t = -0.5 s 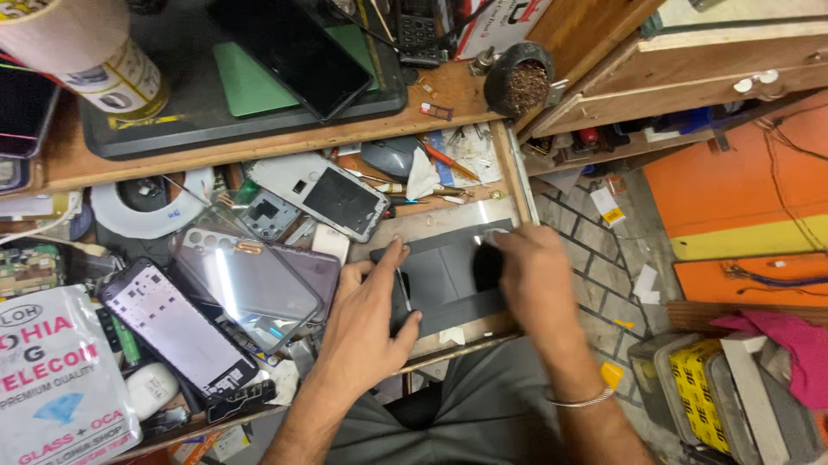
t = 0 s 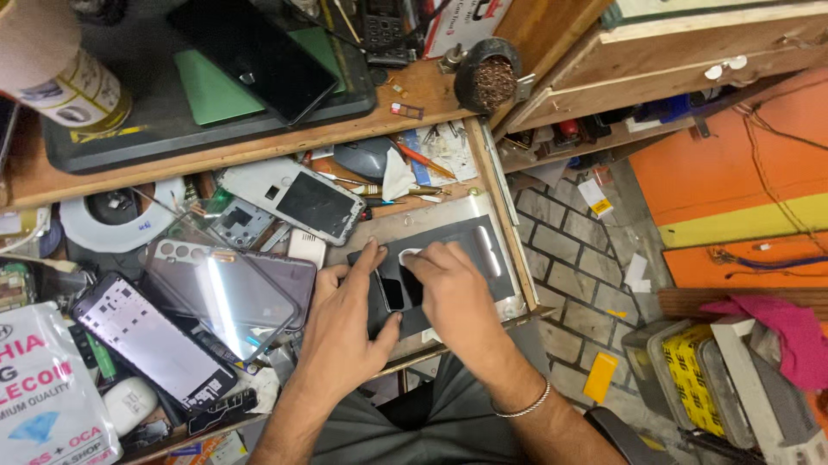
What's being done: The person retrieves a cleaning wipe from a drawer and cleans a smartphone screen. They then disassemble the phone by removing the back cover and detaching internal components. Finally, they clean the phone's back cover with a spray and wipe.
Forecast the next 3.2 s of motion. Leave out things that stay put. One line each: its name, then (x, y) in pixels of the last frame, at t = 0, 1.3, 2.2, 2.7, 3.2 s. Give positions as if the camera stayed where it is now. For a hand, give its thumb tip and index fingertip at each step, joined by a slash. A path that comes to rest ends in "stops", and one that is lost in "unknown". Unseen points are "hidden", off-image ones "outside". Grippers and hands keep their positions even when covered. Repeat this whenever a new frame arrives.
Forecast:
small white cleaning wipe: (409, 254) (480, 238) (487, 243) (484, 234) (490, 236)
right hand: (447, 268)/(426, 249) (500, 248)/(483, 238) (503, 247)/(485, 236) (509, 255)/(486, 240) (511, 259)/(485, 244)

